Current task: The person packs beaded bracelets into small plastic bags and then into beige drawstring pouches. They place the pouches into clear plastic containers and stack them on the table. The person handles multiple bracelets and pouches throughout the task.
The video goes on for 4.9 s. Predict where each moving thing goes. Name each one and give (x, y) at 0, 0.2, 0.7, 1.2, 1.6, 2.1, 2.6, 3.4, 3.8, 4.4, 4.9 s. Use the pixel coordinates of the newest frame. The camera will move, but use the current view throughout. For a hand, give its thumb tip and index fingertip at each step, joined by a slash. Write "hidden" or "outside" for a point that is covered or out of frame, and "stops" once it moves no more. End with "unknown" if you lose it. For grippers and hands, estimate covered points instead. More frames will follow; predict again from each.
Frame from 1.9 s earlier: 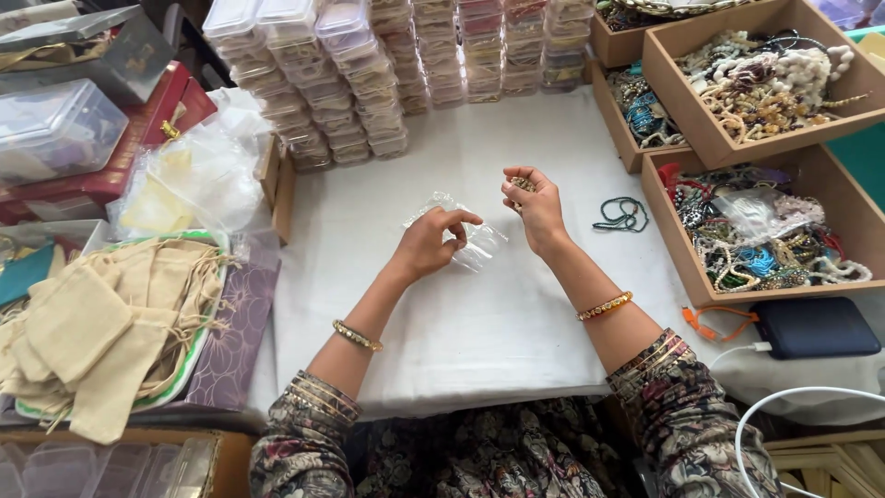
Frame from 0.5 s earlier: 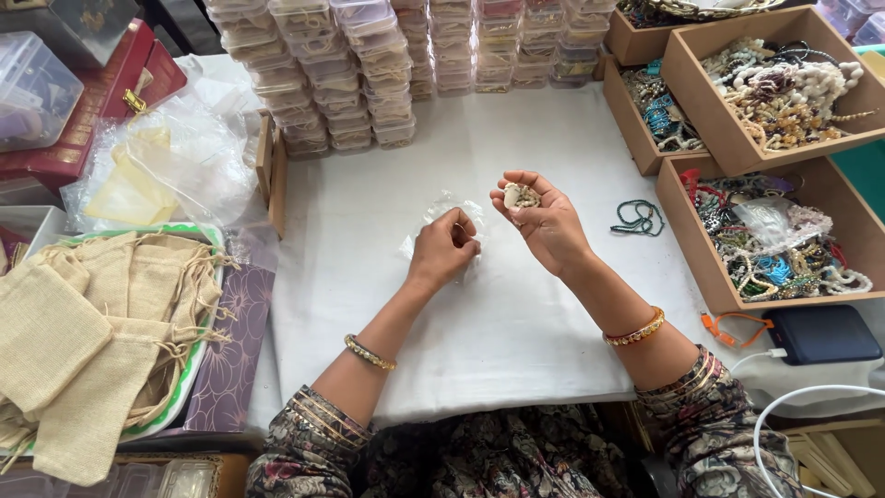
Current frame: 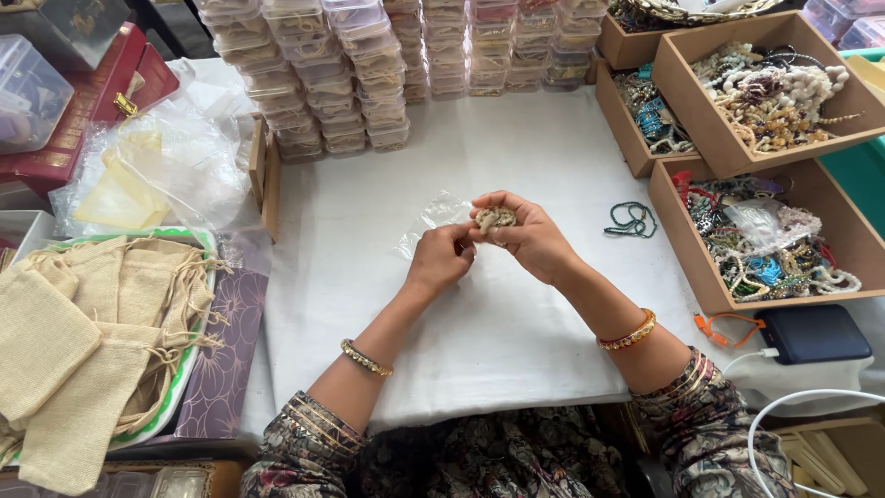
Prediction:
cream and brown beaded bracelet: (494, 219) (486, 239) (478, 238) (475, 246) (475, 238) (478, 246) (471, 213) (444, 235) (441, 213) (501, 258) (486, 272)
small clear plastic bag: (437, 225) (434, 229) (428, 239) (451, 239) (474, 234) (478, 230) (477, 194) (481, 220) (481, 199) (498, 230) (479, 242)
left hand: (470, 246)/(478, 243) (470, 253)/(479, 226) (471, 257)/(477, 211) (480, 251)/(464, 186) (462, 235)/(458, 229) (458, 225)/(457, 220) (431, 199)/(452, 191) (427, 212)/(443, 214) (449, 210)/(437, 184) (473, 218)/(476, 214) (469, 232)/(461, 233)
right hand: (491, 232)/(479, 203) (487, 245)/(470, 226) (489, 243)/(480, 214) (490, 251)/(469, 203) (481, 272)/(467, 209) (507, 197)/(500, 193) (507, 201)/(511, 197) (527, 215)/(515, 210) (547, 178)/(541, 149) (506, 217)/(500, 210) (491, 225)/(487, 213)

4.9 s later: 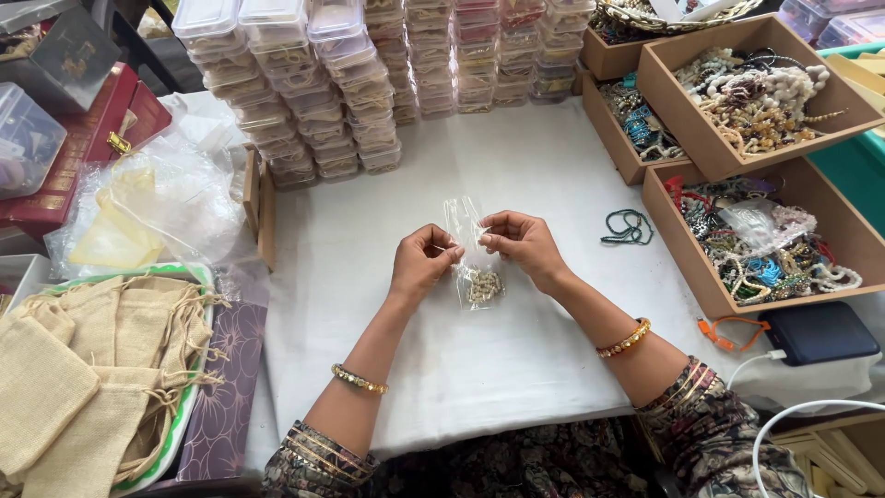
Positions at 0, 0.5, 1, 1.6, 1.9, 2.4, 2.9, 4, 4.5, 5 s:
cream and brown beaded bracelet: (481, 286) (486, 290) (485, 281) (478, 264) (480, 261) (453, 250) (461, 249) (467, 256) (460, 258) (487, 224)
small clear plastic bag: (473, 256) (481, 271) (480, 262) (478, 250) (478, 254) (453, 246) (460, 249) (463, 254) (455, 258) (483, 223)
beige drawstring pouch: (37, 387) (37, 387) (37, 387) (37, 387) (37, 387) (37, 387) (37, 387) (37, 387) (26, 374) (294, 185)
left hand: (462, 247)/(454, 248) (465, 239)/(457, 239) (455, 236)/(460, 227) (472, 252)/(470, 231) (472, 253)/(475, 243) (438, 234)/(453, 225) (451, 232)/(455, 234) (451, 234)/(452, 239) (82, 386)/(80, 318) (240, 228)/(263, 224)
right hand: (484, 239)/(479, 227) (488, 237)/(482, 229) (505, 238)/(494, 240) (491, 240)/(489, 235) (488, 245)/(482, 240) (472, 270)/(462, 243) (471, 257)/(459, 233) (469, 250)/(462, 244) (465, 254)/(461, 246) (491, 219)/(488, 211)

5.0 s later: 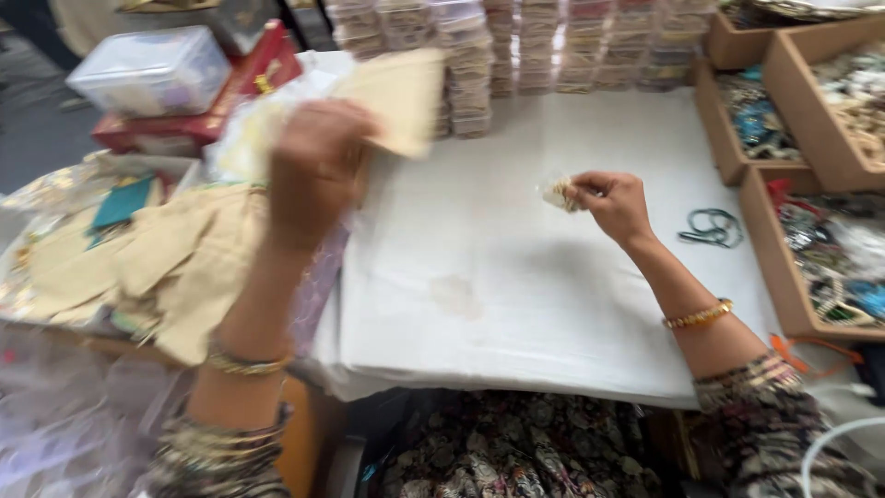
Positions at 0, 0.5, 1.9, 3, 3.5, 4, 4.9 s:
cream and brown beaded bracelet: (563, 195) (602, 192) (574, 235) hidden hidden hidden hidden
small clear plastic bag: (559, 194) (597, 188) (573, 233) hidden hidden hidden hidden
beige drawstring pouch: (394, 100) (521, 224) (515, 210) (555, 204) (574, 201) (562, 208) (549, 209)
left hand: (347, 135)/(364, 135) (567, 238)/(563, 223) (557, 216)/(567, 195) (547, 198)/(549, 171) (555, 209)/(562, 169) (549, 195)/(557, 196) (530, 231)/(533, 221)
right hand: (567, 190)/(566, 184) (607, 181)/(606, 179) (572, 229)/(572, 227) (579, 206)/(584, 166) (603, 187)/(606, 189) (583, 198)/(582, 187) (571, 233)/(568, 219)

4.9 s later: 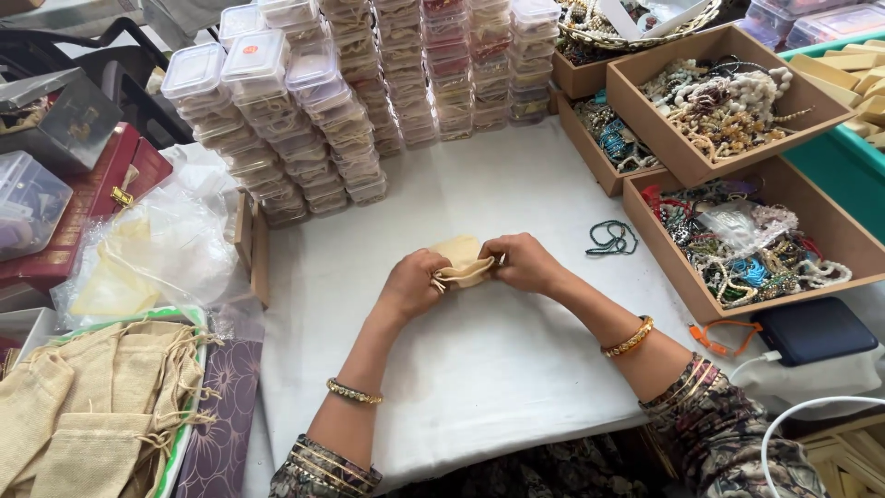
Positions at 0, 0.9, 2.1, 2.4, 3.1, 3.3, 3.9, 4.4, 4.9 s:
left hand: (449, 284)/(448, 273) (453, 269)/(455, 245) (448, 257)/(463, 255) (458, 262)/(454, 236) (448, 244)/(431, 229) (456, 246)/(444, 234) (467, 252)/(455, 248) (455, 247)/(445, 240) (464, 263)/(463, 255)
right hand: (488, 274)/(481, 261) (472, 284)/(466, 265) (469, 274)/(475, 275) (465, 280)/(467, 231) (475, 254)/(467, 235) (476, 252)/(464, 231) (479, 252)/(476, 245) (474, 258)/(477, 210) (473, 261)/(473, 234)

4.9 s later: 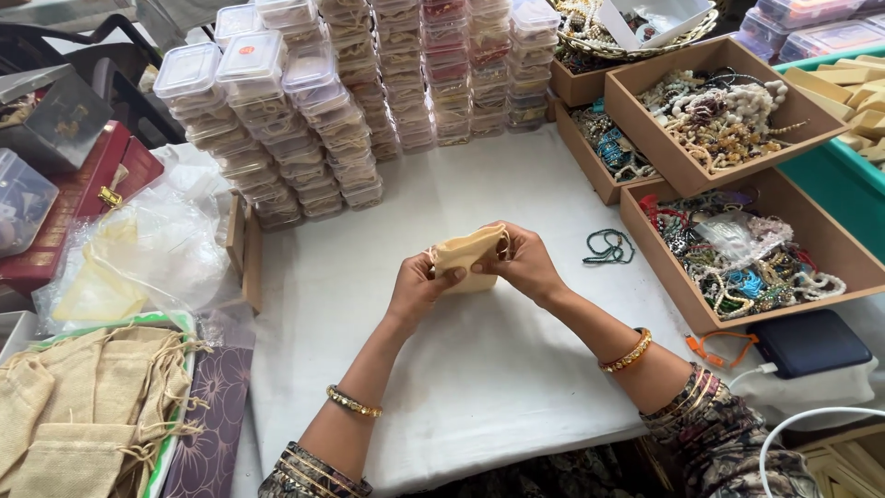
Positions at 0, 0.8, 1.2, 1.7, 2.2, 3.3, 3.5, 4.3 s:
beige drawstring pouch: (467, 259) (467, 281) (472, 282) (479, 287) (473, 249) (464, 247) (462, 250) (471, 254)
left hand: (463, 268)/(461, 260) (465, 287)/(457, 274) (467, 286)/(456, 245) (476, 292)/(463, 276) (451, 253)/(436, 227) (467, 264)/(452, 238) (462, 267)/(444, 234) (459, 267)/(447, 238)
right hand: (473, 267)/(472, 240) (478, 284)/(479, 276) (480, 271)/(483, 266) (482, 271)/(484, 262) (483, 258)/(480, 241) (479, 256)/(483, 247) (480, 258)/(483, 249) (483, 252)/(471, 248)

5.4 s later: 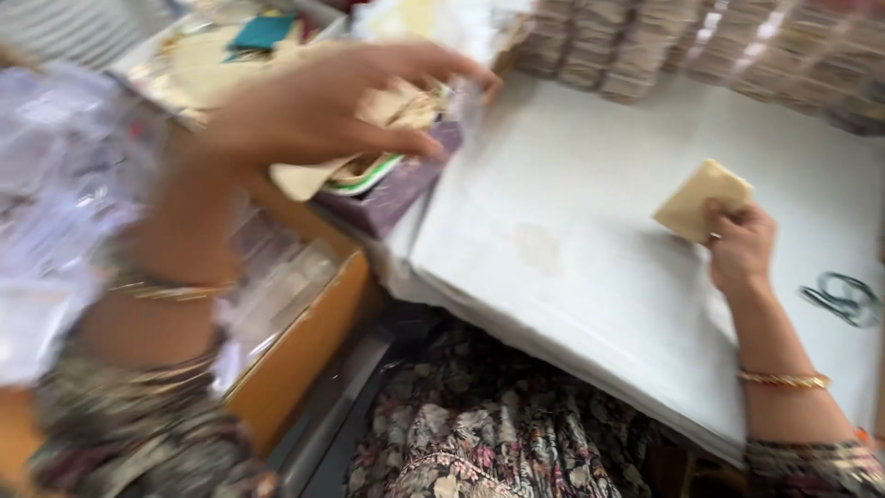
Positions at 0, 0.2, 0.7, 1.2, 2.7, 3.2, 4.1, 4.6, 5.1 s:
beige drawstring pouch: (704, 202) (708, 205) (730, 214) (726, 222) (731, 255) (722, 259) (741, 270) (741, 270) (732, 269)
clear plastic container with hinged lid: hidden hidden (118, 206) outside (712, 254) (715, 264) (728, 280) (717, 275) (716, 274)
left hand: (435, 163)/(475, 83) (130, 174)/(122, 105) (148, 229)/(97, 169) (2, 113)/outside (682, 265)/(707, 223) (682, 260)/(716, 249) (695, 278)/(721, 230) (670, 264)/(699, 271) (669, 285)/(710, 264)
right hand: (711, 198)/(712, 193) (721, 198)/(722, 194) (751, 208)/(749, 208) (744, 222)/(739, 221) (745, 257)/(735, 243) (733, 264)/(725, 252) (762, 268)/(815, 224) (745, 326)/(733, 281) (725, 315)/(732, 253)

